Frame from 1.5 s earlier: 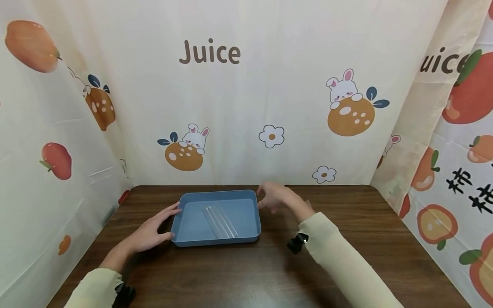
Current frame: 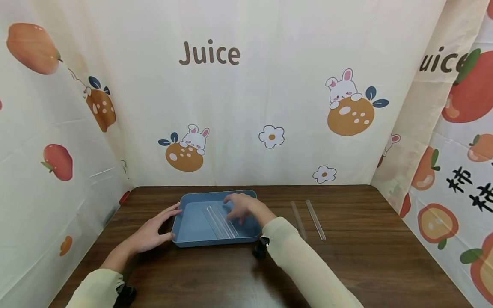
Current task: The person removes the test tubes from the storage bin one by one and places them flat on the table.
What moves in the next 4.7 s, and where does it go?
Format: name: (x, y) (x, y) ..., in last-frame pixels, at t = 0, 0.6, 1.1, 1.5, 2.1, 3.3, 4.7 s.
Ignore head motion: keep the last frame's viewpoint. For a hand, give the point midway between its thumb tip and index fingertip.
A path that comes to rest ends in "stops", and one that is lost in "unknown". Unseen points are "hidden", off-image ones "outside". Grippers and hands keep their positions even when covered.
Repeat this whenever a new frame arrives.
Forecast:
clear glass test tube: (226, 221) (231, 220) (232, 219) (232, 219) (233, 217) (245, 214) (270, 220)
right hand: (223, 213) (224, 216) (224, 216) (224, 215) (227, 212) (238, 209) (264, 214)

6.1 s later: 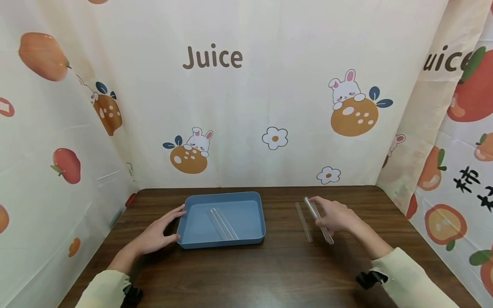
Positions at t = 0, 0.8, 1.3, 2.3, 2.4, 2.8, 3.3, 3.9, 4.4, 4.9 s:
clear glass test tube: (319, 221) (336, 216) (336, 218) (337, 221) stops
right hand: (314, 213) (333, 208) (334, 210) (334, 214) (334, 214) (334, 214) (334, 214) (335, 206) (325, 204) (308, 204)

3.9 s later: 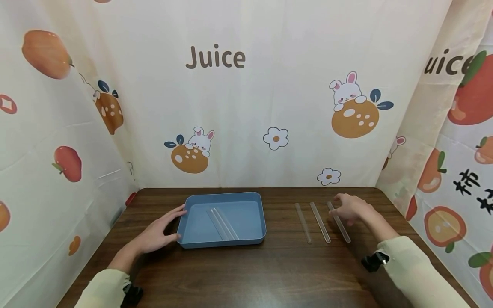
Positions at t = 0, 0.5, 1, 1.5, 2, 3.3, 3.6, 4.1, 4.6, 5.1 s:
right hand: (335, 207) (325, 205) (308, 205) (290, 202) (270, 202) (231, 211) (226, 213) (223, 218) stops

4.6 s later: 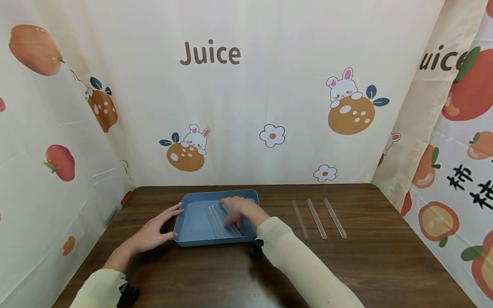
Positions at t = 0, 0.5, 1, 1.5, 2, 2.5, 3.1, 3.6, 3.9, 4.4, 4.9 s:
clear glass test tube: (229, 220) (229, 220) (229, 217) (231, 214) (240, 212) (253, 209) (272, 205) (290, 205) (300, 205) (321, 205) (336, 209)
right hand: (220, 216) (220, 216) (220, 212) (222, 210) (231, 207) (244, 202) (265, 198) (283, 196) (293, 197) (315, 197) (334, 201)

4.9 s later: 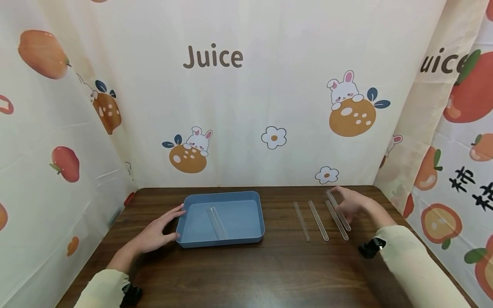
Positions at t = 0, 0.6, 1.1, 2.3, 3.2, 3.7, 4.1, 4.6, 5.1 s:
clear glass test tube: (338, 210) (352, 215) (353, 218) stops
right hand: (335, 203) (348, 208) (350, 212) (352, 208) (312, 197) (286, 196) (265, 197) (245, 201) (227, 208)

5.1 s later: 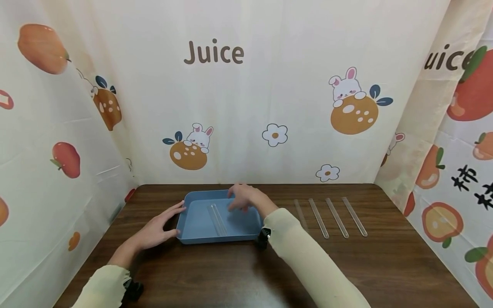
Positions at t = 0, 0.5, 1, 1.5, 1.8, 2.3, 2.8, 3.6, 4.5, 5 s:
clear glass test tube: (220, 220) (220, 220) (220, 220) (223, 219) (223, 220) (224, 218) (235, 213) (255, 217) (282, 214) (296, 210)
right hand: (227, 206) (220, 209) (216, 213) (216, 215) (215, 215) (217, 212) (226, 209) (244, 213) (273, 209) (288, 205)

